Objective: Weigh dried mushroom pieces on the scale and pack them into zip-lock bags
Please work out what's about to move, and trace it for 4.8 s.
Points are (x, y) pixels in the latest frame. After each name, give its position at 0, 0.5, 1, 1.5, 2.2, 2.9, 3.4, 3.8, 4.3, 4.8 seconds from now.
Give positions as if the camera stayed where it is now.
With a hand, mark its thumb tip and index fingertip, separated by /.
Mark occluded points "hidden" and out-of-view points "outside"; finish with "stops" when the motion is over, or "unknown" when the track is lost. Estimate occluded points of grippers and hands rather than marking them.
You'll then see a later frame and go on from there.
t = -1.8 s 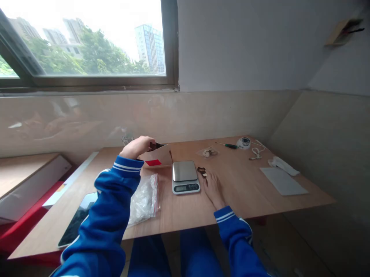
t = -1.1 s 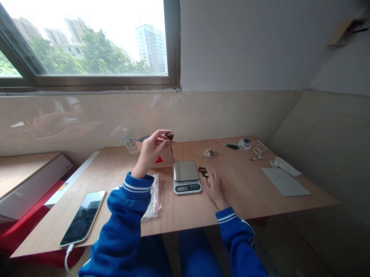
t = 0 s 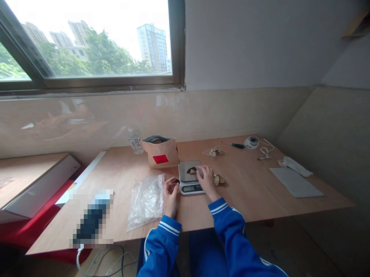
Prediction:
dark round mushroom piece: (175, 182) (171, 185) (173, 183) (173, 184) (182, 175) stops
pale cream mushroom piece: (217, 181) (208, 174) (200, 168) stops
long dark mushroom piece: (208, 171) (208, 171) (208, 171) (208, 171) (208, 171) (208, 171) (208, 171) (207, 173) (208, 175) (196, 172)
left hand: (178, 183)/(174, 178) (176, 184)/(172, 180) (173, 185)/(171, 180) (176, 184)/(174, 181) (186, 176)/(186, 175) (177, 182)/(182, 181) (174, 191)/(180, 193) stops
right hand: (198, 171)/(196, 168) (213, 180)/(209, 173) (205, 164)/(204, 160) (209, 173)/(207, 167) (211, 175)/(208, 170) (210, 173)/(208, 167) (211, 173)/(209, 167) (212, 173)/(210, 170) (216, 173)/(213, 172) (203, 172)/(202, 167)

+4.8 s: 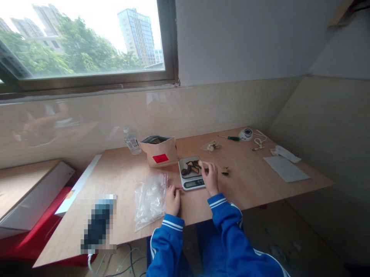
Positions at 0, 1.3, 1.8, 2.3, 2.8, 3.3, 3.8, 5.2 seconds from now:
clear zip-lock bag with red seal: hidden hidden hidden hidden (158, 192) (158, 195) (158, 194) (175, 203)
small brown mushroom piece: (225, 171) (225, 171) (225, 171) (225, 173) (225, 175) (203, 173) (200, 170) (200, 170)
left hand: (177, 189)/(182, 191) (177, 189)/(183, 190) (178, 189)/(183, 190) (177, 189)/(182, 190) (170, 192)/(175, 191) (160, 199)/(164, 197) (160, 198)/(164, 196) (175, 197)/(172, 189)
right hand: (203, 167)/(202, 163) (200, 175)/(197, 170) (213, 175)/(210, 171) (225, 176)/(224, 168) (224, 175)/(222, 174) (208, 175)/(204, 173) (215, 175)/(210, 170) (177, 191)/(175, 191)

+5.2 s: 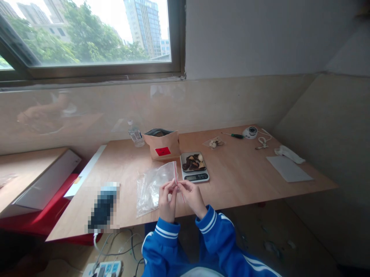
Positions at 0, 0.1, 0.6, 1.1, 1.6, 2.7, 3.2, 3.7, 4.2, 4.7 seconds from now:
clear zip-lock bag with red seal: (176, 194) (176, 194) (174, 177) (179, 181) (181, 183) (180, 190) (181, 188) (182, 187) stops
dark round mushroom piece: (186, 166) (186, 166) (186, 166) (186, 166) (186, 166) (187, 167) (192, 161) hidden hidden hidden
curved brown and tan mushroom piece: (191, 159) (191, 159) (191, 159) (191, 159) (191, 159) (191, 159) (191, 159) (191, 159) (191, 159) (191, 166)
left hand: (176, 188)/(173, 181) (176, 189)/(176, 185) (167, 180)/(166, 182) (172, 180)/(172, 182) (175, 179)/(175, 182) (173, 187)/(173, 189) (176, 185)/(175, 188) unknown
right hand: (178, 183)/(175, 183) (177, 185)/(175, 186) (200, 170)/(197, 170) (194, 169)/(195, 162) (197, 163)/(196, 165) (185, 167)/(185, 162) (189, 163)/(187, 160) (195, 161)/(193, 156) (190, 160)/(190, 156) (187, 169)/(186, 166)

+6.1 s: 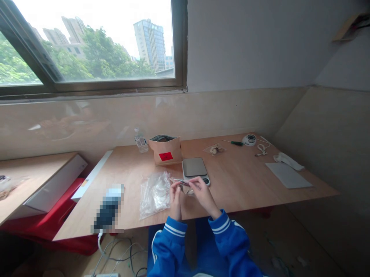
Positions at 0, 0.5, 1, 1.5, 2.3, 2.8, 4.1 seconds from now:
clear zip-lock bag with red seal: (185, 189) (187, 189) (190, 189) (192, 186) (196, 190) stops
left hand: (178, 187)/(179, 183) (177, 180)/(178, 181) (173, 179)/(176, 183) (177, 179)/(177, 178) (181, 181)/(181, 184) (181, 183)/(181, 184) (181, 184)/(179, 184)
right hand: (189, 183)/(189, 182) (198, 184)/(197, 175) (205, 176)/(201, 179) (209, 177)/(208, 177) (213, 178)/(212, 179) (211, 179)/(210, 179) (209, 183)/(208, 183)

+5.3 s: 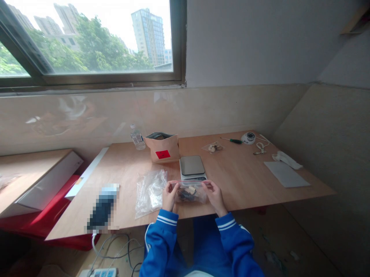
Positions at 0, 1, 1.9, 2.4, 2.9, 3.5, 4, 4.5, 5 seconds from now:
brown paper pouch with red label: (162, 148) (162, 148) (162, 148) (162, 148) (162, 148) (162, 148) (162, 148) (163, 151) (165, 159)
clear zip-lock bag with red seal: (190, 192) (191, 194) (190, 196) (189, 197) (189, 196) (191, 195) (227, 168) stops
left hand: (179, 183)/(178, 184) (183, 186)/(183, 186) (186, 189)/(186, 189) (189, 189)/(189, 187) (188, 186)/(188, 186) (176, 181)/(187, 186) (175, 164)/(182, 167) (154, 140)/(153, 138) (154, 154)/(154, 154)
right hand: (202, 183)/(202, 183) (198, 187)/(196, 186) (194, 188)/(191, 188) (191, 188)/(190, 188) (191, 186)/(190, 186) (203, 181)/(198, 186) (245, 157)/(238, 163) (214, 183)/(213, 184) (192, 174)/(185, 172)

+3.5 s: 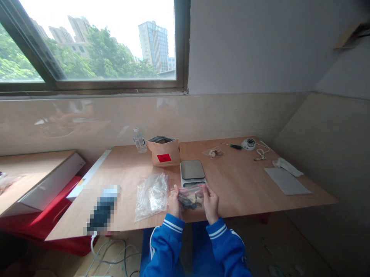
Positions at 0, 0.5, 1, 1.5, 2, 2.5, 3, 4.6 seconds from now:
brown paper pouch with red label: (164, 152) (164, 152) (164, 154) (166, 162) (164, 152) stops
clear zip-lock bag with red seal: (191, 198) (227, 173) stops
zip-lock bag of pale mushroom pieces: (214, 152) (214, 152) (214, 152) (214, 152) (213, 150) (209, 156) (201, 193) (216, 161)
left hand: (176, 185)/(187, 190) (175, 167)/(182, 171) (156, 143)/(155, 142) (155, 157)/(156, 157) (166, 165)/(165, 159) (184, 178)/(181, 170) (193, 192)/(191, 199) (168, 179)/(170, 182)
right hand: (203, 185)/(198, 190) (245, 162)/(238, 169) (214, 188)/(212, 189) (192, 178)/(185, 176) (211, 159)/(211, 152) (221, 154)/(219, 154) (206, 177)/(206, 177) (225, 149)/(228, 152)

